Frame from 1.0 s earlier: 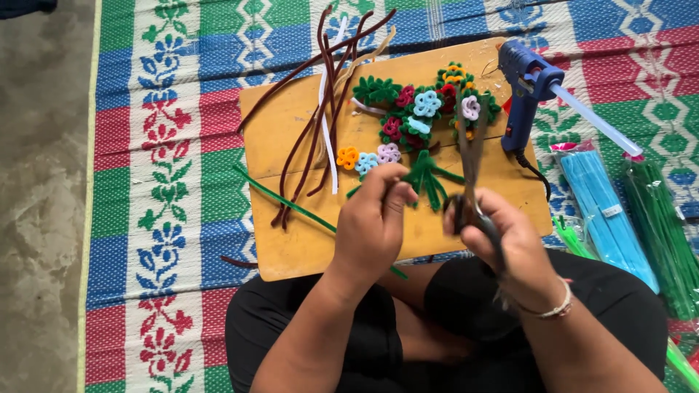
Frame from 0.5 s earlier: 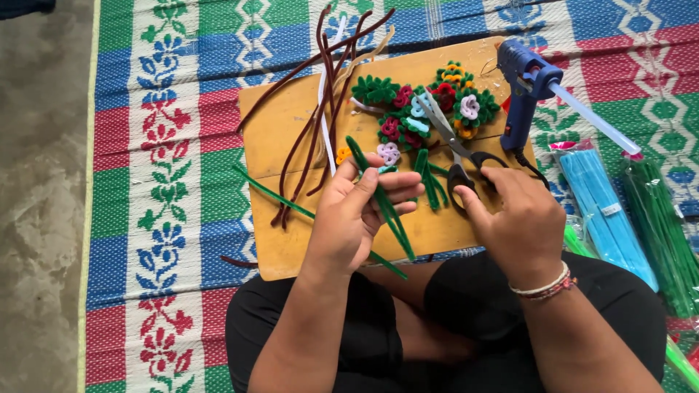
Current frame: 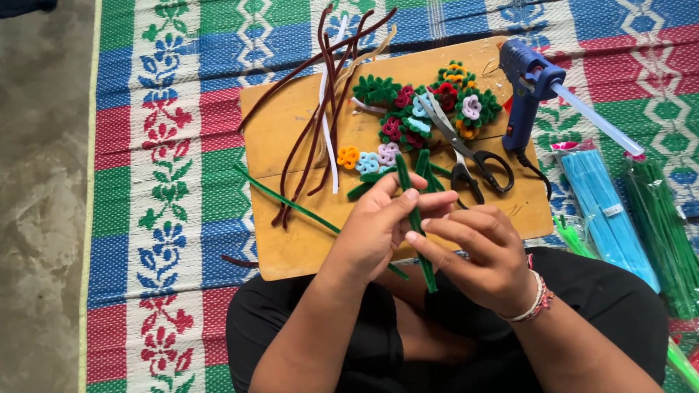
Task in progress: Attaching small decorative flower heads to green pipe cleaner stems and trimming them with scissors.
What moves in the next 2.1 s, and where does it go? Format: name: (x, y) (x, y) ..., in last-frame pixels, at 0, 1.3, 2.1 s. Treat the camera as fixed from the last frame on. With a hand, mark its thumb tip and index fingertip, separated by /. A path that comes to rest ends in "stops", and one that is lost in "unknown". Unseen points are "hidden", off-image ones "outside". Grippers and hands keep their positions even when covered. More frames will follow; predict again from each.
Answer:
short dark green pipe cleaner pieces: (415, 222) (430, 226) (430, 221)
left hand: (412, 189)/(420, 182) (438, 208)/(462, 195) (433, 192)/(455, 191)
right hand: (425, 244)/(410, 243) (440, 222)/(440, 236) (433, 216)/(434, 220)

